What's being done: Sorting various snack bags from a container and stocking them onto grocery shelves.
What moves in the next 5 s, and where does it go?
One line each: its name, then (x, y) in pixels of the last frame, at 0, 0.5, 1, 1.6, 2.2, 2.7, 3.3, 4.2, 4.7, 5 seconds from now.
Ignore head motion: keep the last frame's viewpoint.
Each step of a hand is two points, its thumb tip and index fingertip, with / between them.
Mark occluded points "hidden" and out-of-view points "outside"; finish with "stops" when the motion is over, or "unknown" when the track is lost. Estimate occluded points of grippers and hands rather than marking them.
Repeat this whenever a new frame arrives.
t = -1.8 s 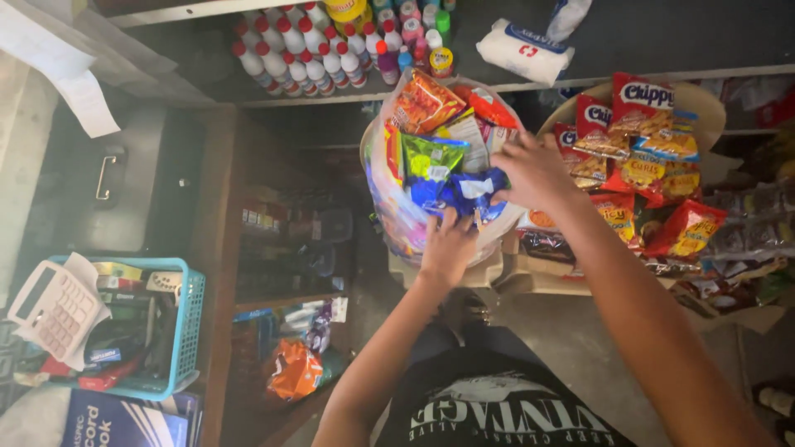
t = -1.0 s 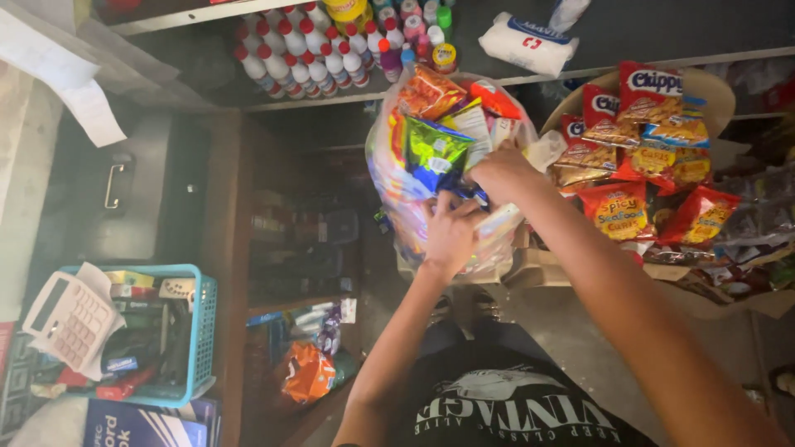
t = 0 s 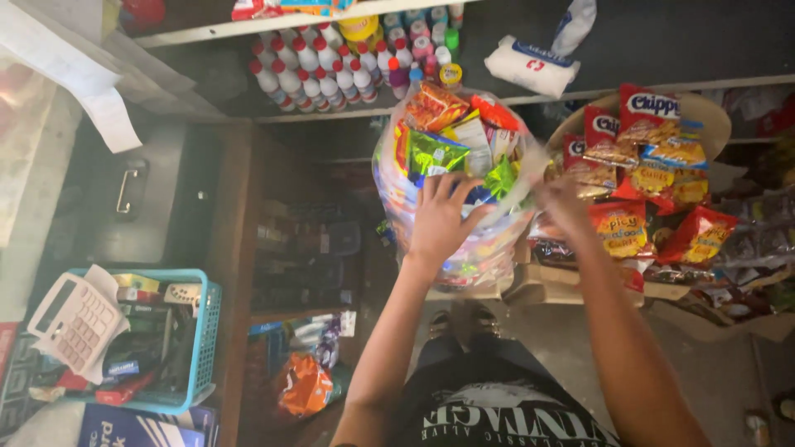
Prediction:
clear plastic bag of snacks: (457, 184) (446, 179) (447, 182) (449, 178) (439, 176) (439, 176) (439, 176) (447, 188) (441, 195) (431, 190)
orange and blue Cheez Chips packet: (311, 4) (311, 4) (311, 4) (311, 4) (311, 4) (311, 4) outside (498, 110) (463, 156) (461, 129)
left hand: (493, 208)/(478, 180) (461, 213)/(463, 187) (432, 217)/(438, 206) (441, 215)/(437, 200) (438, 190)/(422, 140) (357, 99)/(332, 49) (310, 30)/(334, 36) (449, 206)/(451, 173) (448, 201)/(441, 166) (440, 188)/(419, 135)
right hand: (538, 178)/(549, 183) (529, 169)/(532, 165) (460, 231)/(455, 206) (453, 225)/(449, 189) (434, 174)/(431, 143) (357, 75)/(337, 54) (362, 47)/(339, 1) (512, 106)/(534, 60) (465, 166)/(442, 146) (453, 160)/(435, 125)

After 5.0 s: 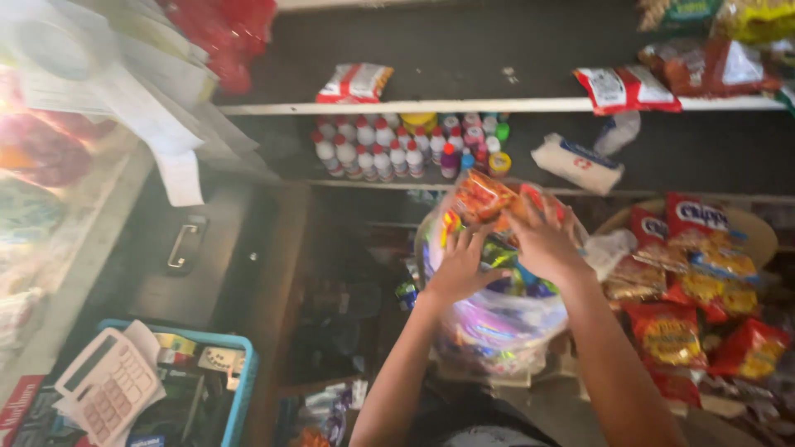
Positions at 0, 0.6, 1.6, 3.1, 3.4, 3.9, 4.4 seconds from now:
red and white snack packet: (355, 83) (355, 83) (468, 205) (475, 319) (476, 313) hidden hidden
left hand: (506, 274)/(490, 221) (377, 147)/(373, 125) (471, 211)/(460, 173) (450, 270)/(443, 262) (450, 264)/(447, 254) (488, 273)/(489, 254) (600, 193)/(584, 162)
right hand: (515, 247)/(501, 213) (393, 147)/(375, 120) (492, 203)/(512, 176) (485, 296)/(470, 289) (487, 288)/(473, 280) (511, 277)/(487, 254) (623, 193)/(615, 163)

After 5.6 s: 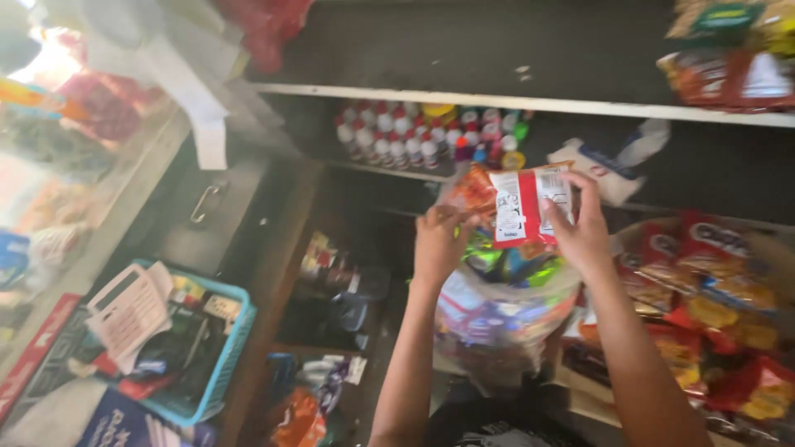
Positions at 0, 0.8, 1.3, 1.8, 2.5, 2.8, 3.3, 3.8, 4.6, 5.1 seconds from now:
clear plastic bag of snacks: (507, 273) (476, 260) (494, 240) (494, 240) (494, 240) (494, 240) (494, 240) (493, 246) (493, 243) (500, 231)
red and white snack packet: (532, 205) (448, 286) hidden hidden hidden hidden hidden hidden hidden hidden
brown snack packet: (730, 79) (730, 79) (730, 79) (730, 79) (725, 75) (683, 149) (519, 192) (474, 188) (464, 186) (448, 185)
left hand: (473, 223)/(468, 214) (403, 248)/(409, 217) (433, 219)/(443, 208) (625, 195)/(640, 165) (671, 93)/(683, 85) (621, 178)/(638, 168) (469, 277)/(467, 237) (421, 193)/(436, 174) (436, 191)/(445, 166) (550, 235)/(565, 193)
right hand: (547, 203)/(571, 171) (426, 255)/(422, 236) (454, 234)/(451, 206) (685, 171)/(667, 145) (684, 161)/(680, 147) (783, 141)/(692, 127) (535, 170)/(567, 137) (488, 170)/(486, 154) (470, 182)/(476, 169) (560, 227)/(563, 203)

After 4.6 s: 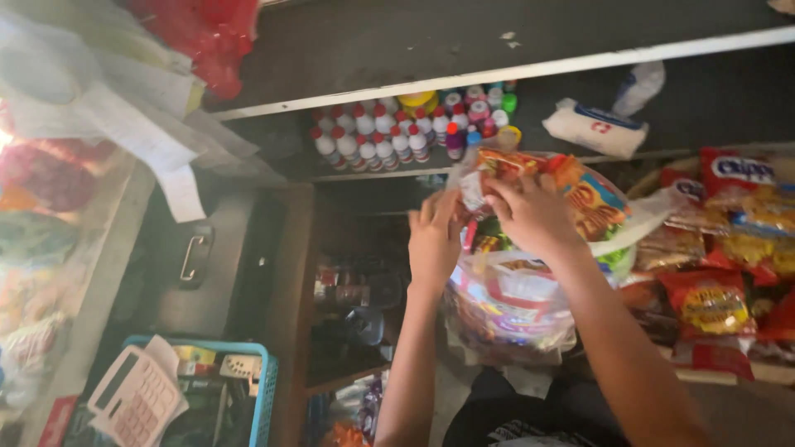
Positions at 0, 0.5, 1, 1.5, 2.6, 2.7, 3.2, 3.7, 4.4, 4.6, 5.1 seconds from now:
clear plastic bag of snacks: (528, 258) (534, 244) (534, 244) (534, 244) (534, 244) (534, 244) (534, 244) (523, 239) (511, 225) stops
brown snack packet: (478, 199) (456, 190) stops
green and white snack packet: outside outside outside outside outside outside (642, 182) (510, 215) (467, 223) (468, 224) hidden
left hand: (454, 218)/(459, 188) (610, 251)/(621, 202) outside outside outside outside (564, 308)/(557, 281) (495, 299)/(496, 277) (438, 259)/(446, 253) (428, 255)/(434, 248) (437, 249)/(444, 235)
right hand: (491, 198)/(493, 181) (614, 236)/(613, 207) outside outside outside outside (641, 160)/(650, 137) (509, 212)/(510, 173) (470, 208)/(458, 203) (474, 215)/(461, 212) (449, 237)/(448, 238)

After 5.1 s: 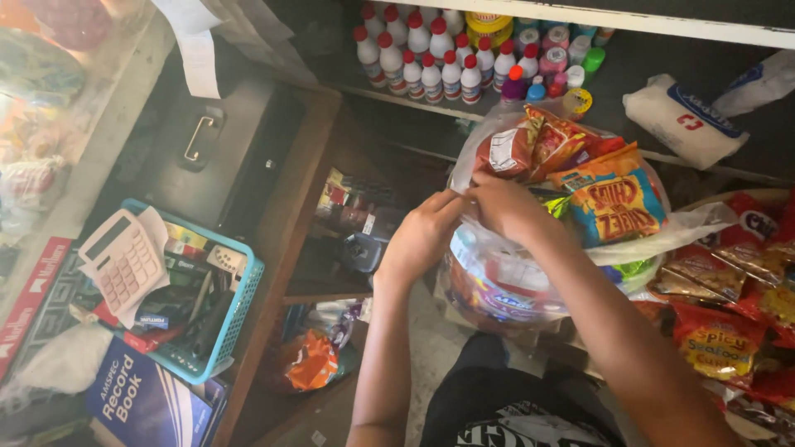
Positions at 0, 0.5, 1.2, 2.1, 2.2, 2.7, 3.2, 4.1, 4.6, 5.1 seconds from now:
clear plastic bag of snacks: (553, 217) (565, 224) (565, 224) (565, 224) (565, 224) (565, 224) (558, 209) (553, 204) (571, 223) (571, 223)
green and white snack packet: outside outside outside outside outside outside (537, 206) (524, 205) (540, 198) (539, 214)
left hand: (456, 223)/(469, 212) (635, 220)/(668, 202) outside outside outside (651, 216)/(633, 198) (544, 269)/(529, 267) (533, 281)/(535, 273) (534, 243)/(538, 204) (532, 259)/(544, 214)
right hand: (473, 211)/(471, 211) (673, 204)/(661, 163) outside outside outside outside (521, 162)/(541, 122) (513, 178)/(522, 133) (538, 211)/(542, 168) (538, 219)/(545, 176)

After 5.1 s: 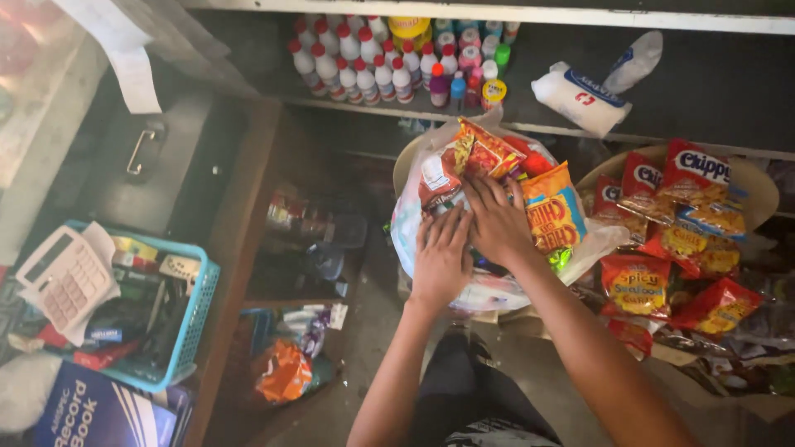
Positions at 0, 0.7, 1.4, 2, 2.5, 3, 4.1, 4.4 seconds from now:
clear plastic bag of snacks: (491, 214) (491, 214) (484, 225) (484, 220) (476, 215) (467, 207) (467, 196) (471, 201)
green and white snack packet: (457, 211) (456, 233) (433, 228) stops
left hand: (465, 254)/(467, 212) (474, 274)/(462, 225) (407, 202)/(387, 194) (375, 167)/(376, 184) (369, 165)/(376, 175) (422, 216)/(376, 166) (472, 229)/(472, 203) (474, 235)/(477, 198)
right hand: (466, 217)/(465, 178) (490, 210)/(480, 191) (570, 225)/(575, 227) (608, 208)/(600, 214) (598, 202)/(589, 208) (584, 202)/(574, 175) (498, 216)/(500, 181) (493, 216)/(493, 188)

